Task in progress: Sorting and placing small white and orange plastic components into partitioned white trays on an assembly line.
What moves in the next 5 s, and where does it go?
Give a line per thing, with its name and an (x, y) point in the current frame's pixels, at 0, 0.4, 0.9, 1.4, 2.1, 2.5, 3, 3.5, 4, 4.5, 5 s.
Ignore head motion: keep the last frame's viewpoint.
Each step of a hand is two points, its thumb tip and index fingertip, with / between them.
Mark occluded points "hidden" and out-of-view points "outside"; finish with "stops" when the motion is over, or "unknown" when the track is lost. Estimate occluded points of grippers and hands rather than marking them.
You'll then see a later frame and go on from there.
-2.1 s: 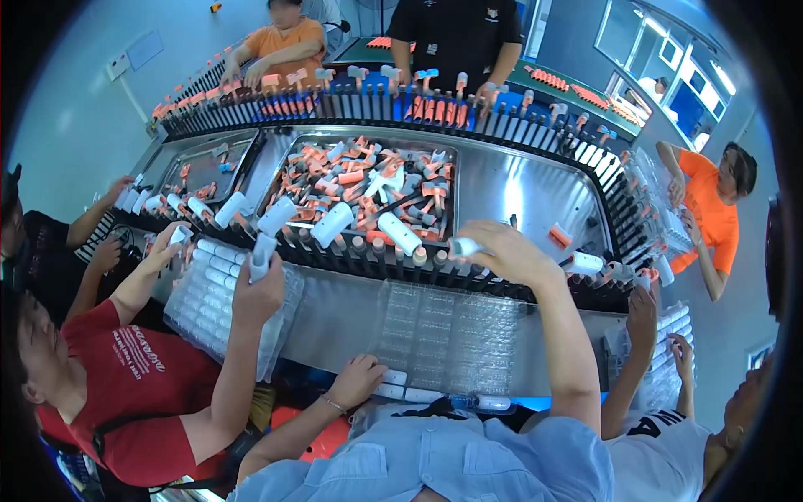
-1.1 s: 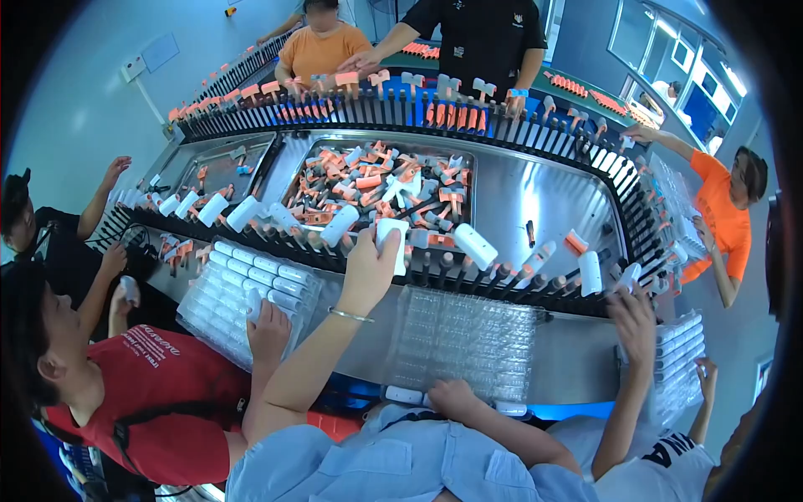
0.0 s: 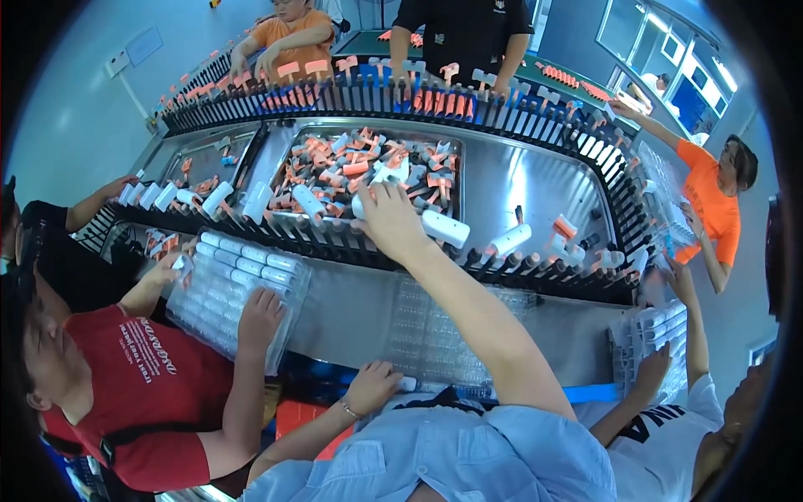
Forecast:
empty clear plastic tray: (445, 336) (445, 336) (445, 336) (445, 336) (456, 329) (454, 333) (405, 320) (481, 329) (579, 394) outside outside
white plastic shell: (361, 205) (315, 203) (315, 203) hidden hidden hidden hidden hidden hidden hidden hidden
white plastic shell: (405, 383) (393, 352) (484, 233) (436, 209) (384, 215) (384, 215) hidden hidden hidden hidden hidden
white plastic shell: (503, 391) (503, 391) (503, 391) (503, 391) (541, 330) (566, 272) hidden hidden hidden hidden hidden
left hand: (396, 390)/(397, 380) (393, 363)/(387, 345) (484, 253)/(477, 226) (441, 229)/(433, 211) (426, 337)/(422, 318) (424, 338)/(421, 321) (395, 319)/(388, 302) unknown
right hand: (359, 226)/(360, 194) (423, 349)/(425, 345) (477, 354)/(477, 350) (525, 373)/(527, 370) (534, 342)/(547, 326) (560, 270)/(567, 262) (455, 229)/(475, 204) (521, 371)/(532, 370) (531, 411)/(544, 390) outside outside

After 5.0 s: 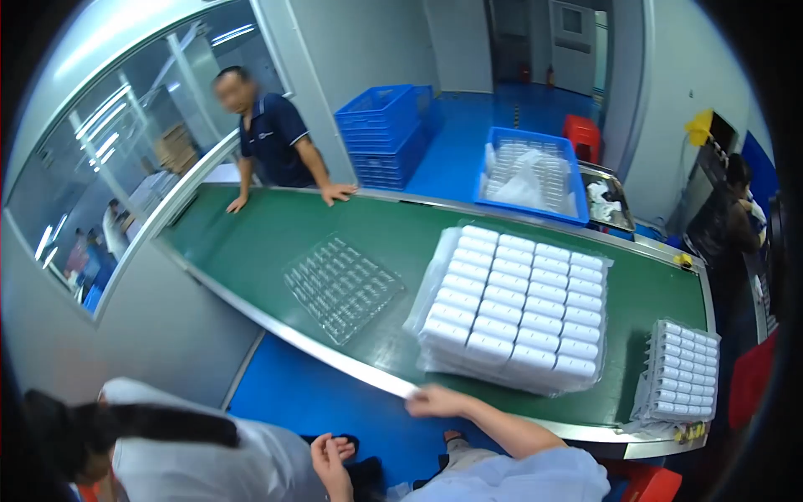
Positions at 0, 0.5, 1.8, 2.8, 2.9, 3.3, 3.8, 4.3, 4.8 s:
clear tray of white shells: (517, 301) (508, 299) (377, 448) outside outside outside outside stops
left hand: (335, 441)/(335, 434) (420, 318)/(422, 325) outside unknown
right hand: (415, 408)/(419, 404) (528, 322)/(532, 328) (403, 377)/(407, 374) outside outside outside unknown

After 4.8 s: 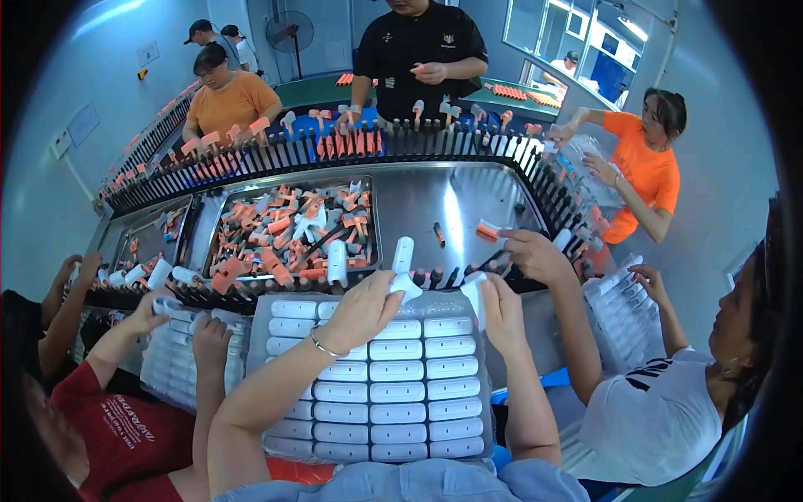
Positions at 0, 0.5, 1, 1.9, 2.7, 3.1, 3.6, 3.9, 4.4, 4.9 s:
white plastic shell: (474, 295) (450, 305) (521, 251) hidden hidden hidden hidden hidden hidden hidden
white plastic shell: (404, 287) (400, 298) (406, 295) (431, 255) (362, 253) (296, 267) (296, 267) hidden hidden hidden
white plastic shell: (448, 326) (448, 326) (448, 326) (436, 324) (416, 243) (339, 256) (280, 275) (280, 275) hidden hidden
white plastic shell: (341, 312) (341, 312) (341, 312) (341, 312) (341, 312) (356, 308) (360, 291) (425, 241) (437, 255) (372, 253)
white plastic shell: (399, 330) (399, 330) (399, 330) (399, 330) (399, 330) (399, 330) (378, 326) (375, 324) (519, 265) (412, 259)
left hand: (404, 300)/(396, 281) (411, 310)/(399, 287) (411, 307)/(398, 283) (425, 269)/(434, 246) (366, 265)/(354, 248) (347, 316)/(347, 303) (358, 299)/(356, 272) (422, 255)/(427, 231) (435, 269)/(440, 250) (376, 261)/(364, 250)
right hand: (479, 288)/(475, 279) (450, 311)/(453, 295) (511, 244)/(515, 243) (434, 327)/(434, 313) (410, 248)/(425, 242) (336, 271)/(347, 255) (380, 334)/(384, 321) (379, 328)/(380, 312) (501, 262)/(505, 256) (415, 268)/(408, 250)

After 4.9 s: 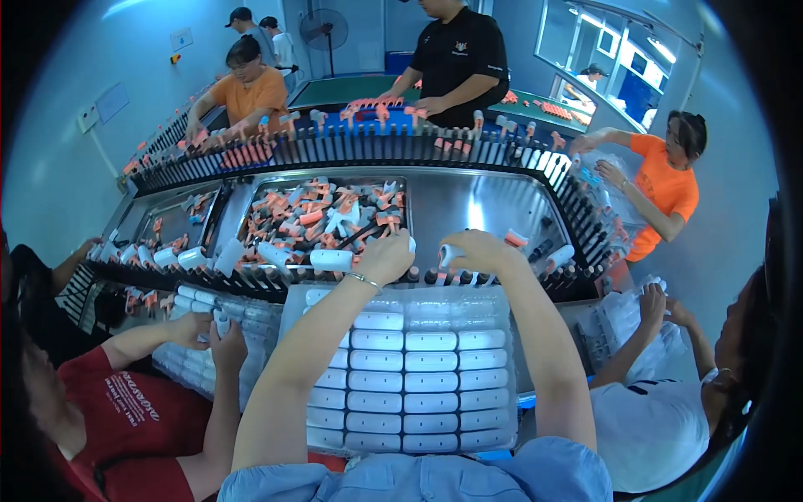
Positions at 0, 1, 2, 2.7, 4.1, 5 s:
white plastic shell: (379, 321) (362, 242) (248, 233) hidden hidden hidden
white plastic shell: (482, 339) (471, 337) (521, 262) (396, 255) hidden hidden
white plastic shell: (430, 340) (430, 340) (430, 340) (443, 335) (471, 250) hidden
white plastic shell: (483, 359) (483, 359) (483, 359) (483, 359) (531, 262) hidden
white plastic shell: (378, 339) (378, 339) (378, 339) hidden hidden (392, 312)
left hand: (411, 254)/(400, 243) (377, 247)/(363, 229) (274, 236)/(257, 227) (432, 342)/(431, 325) (477, 263)/(464, 248) (402, 346)/(401, 328)
right hand: (451, 265)/(446, 247) (469, 347)/(465, 330) (510, 266)/(516, 247) (398, 261)/(394, 233) (535, 272)/(533, 254) (475, 387)/(479, 380)

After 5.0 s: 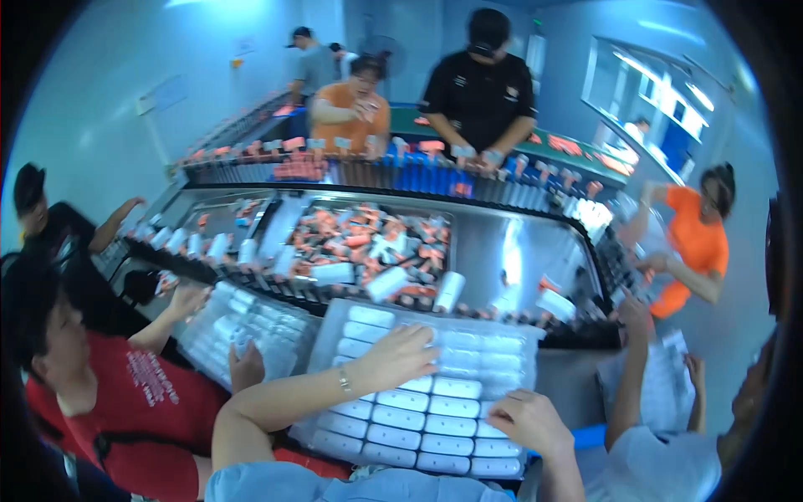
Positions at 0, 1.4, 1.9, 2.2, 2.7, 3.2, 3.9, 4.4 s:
white plastic shell: (428, 339) (472, 344) (467, 343) (470, 338) (458, 285) (399, 269) hidden hidden
white plastic shell: (494, 412) (556, 292) hidden hidden hidden hidden hidden hidden
white plastic shell: hidden hidden hidden (488, 426) (491, 428) (520, 405) (536, 349) (525, 291)
white plastic shell: hidden hidden hidden (454, 386) (454, 386) (454, 386) (459, 386) (462, 369)
left hand: (431, 373)/(433, 356) (479, 354)/(472, 335) (479, 356)/(475, 333) (477, 344)/(474, 321) (458, 296)/(461, 277) (403, 276)/(392, 264) (450, 394)/(446, 381) (452, 379)/(452, 358)
right hand: (495, 420)/(500, 414) (548, 290)/(558, 290) (538, 323)/(540, 317) (497, 431)/(498, 420) (490, 436)/(493, 420) (529, 399)/(525, 387) (529, 355)/(536, 339) (528, 302)/(527, 284)

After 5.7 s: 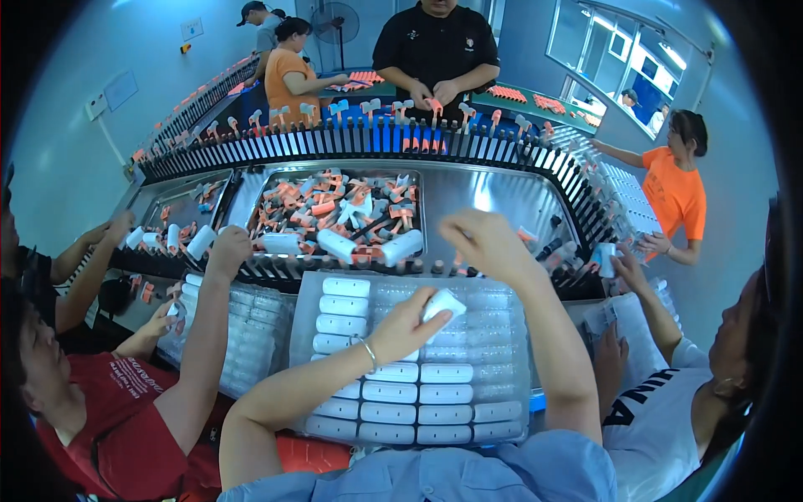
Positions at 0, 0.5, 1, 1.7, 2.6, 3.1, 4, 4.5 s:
white plastic shell: (443, 306) (461, 234) (395, 228) hidden hidden hidden hidden hidden
white plastic shell: (445, 373) (432, 373) (435, 372) (546, 269) (434, 254) hidden hidden hidden
white plastic shell: (395, 352) (395, 352) (395, 352) (395, 352) (406, 330) (452, 331) (452, 316) (460, 321)
left hand: (447, 315)/(438, 295) (471, 236)/(447, 239) (404, 238)/(381, 230) (361, 254)/(350, 241) (402, 341)/(400, 321) (452, 342)/(449, 316) (466, 310)/(460, 306) (470, 313)/(464, 316)
right hand: (442, 245)/(445, 239) (443, 381)/(449, 371) (443, 381)/(452, 368) (543, 264)/(550, 262) (472, 276)/(477, 243) (640, 358)/(638, 361) (532, 384)/(538, 376) (524, 401)/(529, 383)

